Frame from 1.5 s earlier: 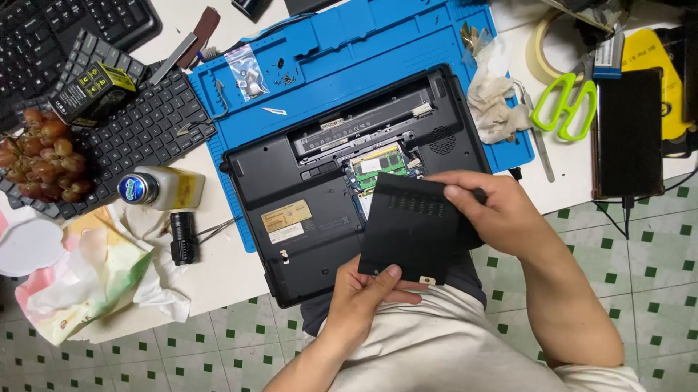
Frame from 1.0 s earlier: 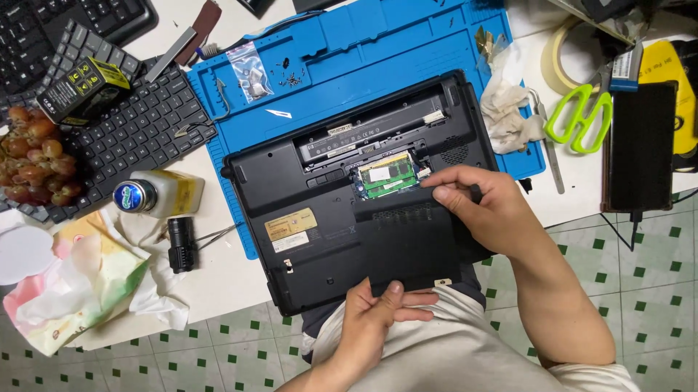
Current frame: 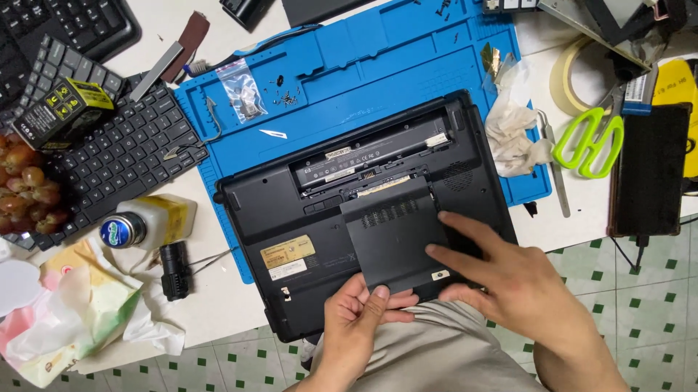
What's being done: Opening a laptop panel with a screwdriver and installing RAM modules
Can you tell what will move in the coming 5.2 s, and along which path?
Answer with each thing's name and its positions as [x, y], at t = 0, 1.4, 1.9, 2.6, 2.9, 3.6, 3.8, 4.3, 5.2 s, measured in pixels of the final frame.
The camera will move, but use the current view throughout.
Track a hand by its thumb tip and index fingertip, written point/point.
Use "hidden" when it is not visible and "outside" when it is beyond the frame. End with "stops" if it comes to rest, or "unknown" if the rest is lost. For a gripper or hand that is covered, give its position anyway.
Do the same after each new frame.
black vented laptop access panel: [397, 238] [397, 225] [397, 224] [401, 229] [402, 229] [413, 242] [416, 242] [433, 235] [290, 88]
left hand: [386, 286]/[396, 279] [392, 274]/[399, 282] [390, 294]/[384, 263] [379, 307]/[371, 284] [389, 290]/[401, 263] [400, 289]/[394, 268] [389, 273]/[380, 246] [393, 257]/[385, 242] [282, 145]/[276, 144]
right hand: [438, 295]/[431, 250] [501, 269]/[431, 250] [474, 260]/[430, 248] [485, 252]/[441, 242] [453, 248]/[437, 248] [458, 260]/[450, 245] [462, 246]/[450, 228] [497, 222]/[487, 201] [538, 207]/[545, 204]

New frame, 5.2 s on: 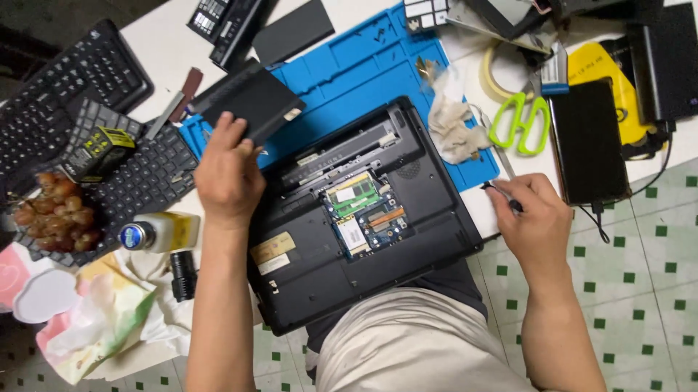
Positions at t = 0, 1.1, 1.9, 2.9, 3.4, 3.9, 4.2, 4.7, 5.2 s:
black vented laptop access panel: [249, 102] [298, 47] [309, 68] stops
black precision screwdriver: [509, 200] [525, 233] [549, 213] [524, 217] [517, 222] [515, 231] [491, 278] [471, 294] [524, 268]
small black plastic piece: [486, 186] [493, 198] [497, 188] [479, 193] [477, 195] [470, 208] [447, 267] [424, 277] [344, 114]
left hand: [252, 148]/[248, 148] [301, 107]/[291, 81] [244, 261]/[235, 246] [249, 279]/[245, 271] [252, 275]/[249, 268] [312, 285]/[321, 269] [434, 264]/[438, 259] [412, 284]/[420, 283] [338, 117]/[345, 102]
right hand: [491, 186]/[496, 181] [488, 201]/[503, 191] [503, 193]/[504, 179] [486, 201]/[492, 192] [485, 202]/[488, 192] [479, 215]/[482, 200] [454, 267]/[454, 243] [433, 289]/[428, 266] [484, 250]/[483, 240]

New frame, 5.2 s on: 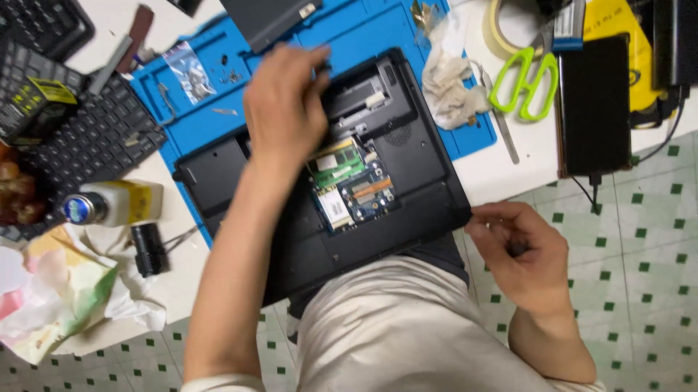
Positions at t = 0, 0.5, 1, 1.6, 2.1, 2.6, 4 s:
black precision screwdriver: [516, 247] [508, 243] [501, 248] [524, 246] [522, 213] [531, 209] [463, 205]
small black plastic piece: [324, 69] hidden hidden hidden [341, 7] hidden hidden
left hand: [316, 73]/[325, 53] [369, 198]/[359, 182] [393, 216]/[377, 195] [329, 40]/[329, 35] [335, 14]/outside [332, 10]/[352, 4] [251, 85]/[257, 81]
right hand: [475, 227]/[475, 216] [476, 226]/[468, 219] [468, 231]/[462, 224] [502, 237]/[492, 225] [510, 214]/[525, 183] [518, 208]/[526, 198] [455, 209]/[501, 181]

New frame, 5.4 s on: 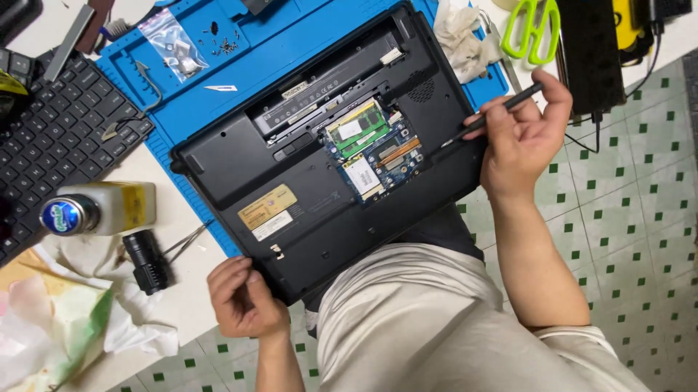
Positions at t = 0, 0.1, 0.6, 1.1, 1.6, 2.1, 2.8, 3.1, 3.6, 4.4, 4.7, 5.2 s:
black precision screwdriver: [494, 113] [494, 113] [498, 114] [505, 125] [505, 127] [503, 128] [505, 122] [503, 122] [502, 121] stops
black laptop: [336, 155] [333, 156] [328, 148] [338, 149] [347, 131] stops
left hand: [249, 274]/[248, 275] [250, 274]/[250, 276] [252, 271]/[264, 274] [254, 275]/[256, 278] [376, 233]/[359, 213] [426, 217]/[394, 177] [424, 226]/[389, 189] [423, 228]/[387, 192] [423, 228]/[388, 192] [424, 223]/[390, 187] [428, 223]/[394, 177] [457, 167]/[391, 119]
right hand: [495, 103]/[533, 79] [495, 102]/[533, 79] [501, 101]/[538, 77] [510, 112]/[549, 86] [505, 122]/[543, 97] [505, 122]/[540, 91] [509, 114]/[525, 79] [508, 112]/[521, 79] [505, 112]/[519, 79] [508, 107]/[517, 74] stops

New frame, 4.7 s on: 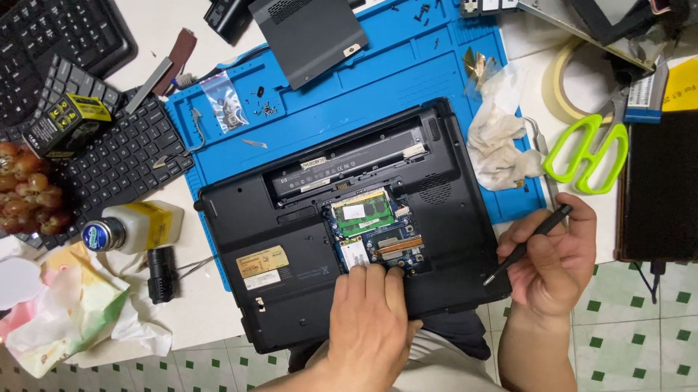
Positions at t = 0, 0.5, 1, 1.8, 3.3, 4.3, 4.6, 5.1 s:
black precision screwdriver: [528, 244] [530, 245] [529, 248] [569, 217] [527, 235] [531, 225] [531, 204] [455, 116]
left hand: [421, 325]/[394, 270] [452, 294]/[404, 213] [447, 275]/[414, 217] [329, 244]/[309, 226] [244, 256]/[241, 250] [242, 254]/[243, 250] [243, 256]/[244, 252] [252, 253]/[249, 252]
right hand: [535, 239]/[560, 201] [537, 239]/[561, 201] [535, 241]/[560, 203] [570, 212]/[611, 171] [539, 225]/[562, 189] [535, 226]/[584, 183] [528, 207]/[590, 161] [439, 121]/[480, 96]

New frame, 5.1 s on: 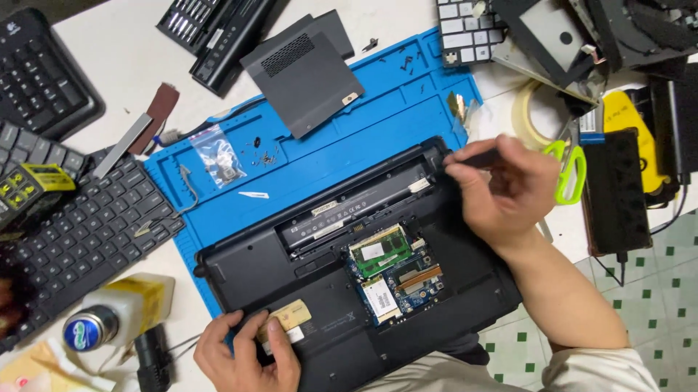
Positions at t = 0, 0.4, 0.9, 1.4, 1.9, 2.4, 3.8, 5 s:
black precision screwdriver: [477, 160] [458, 166] [448, 175] [460, 175] [463, 169] [458, 169] [446, 166] [428, 169]
right hand: [456, 164]/[504, 145] [438, 170]/[473, 159] [430, 176]/[459, 173] [428, 171]/[458, 157] [434, 171]/[466, 155] [442, 167]/[464, 161] [414, 172]/[448, 154] [398, 167]/[416, 156]

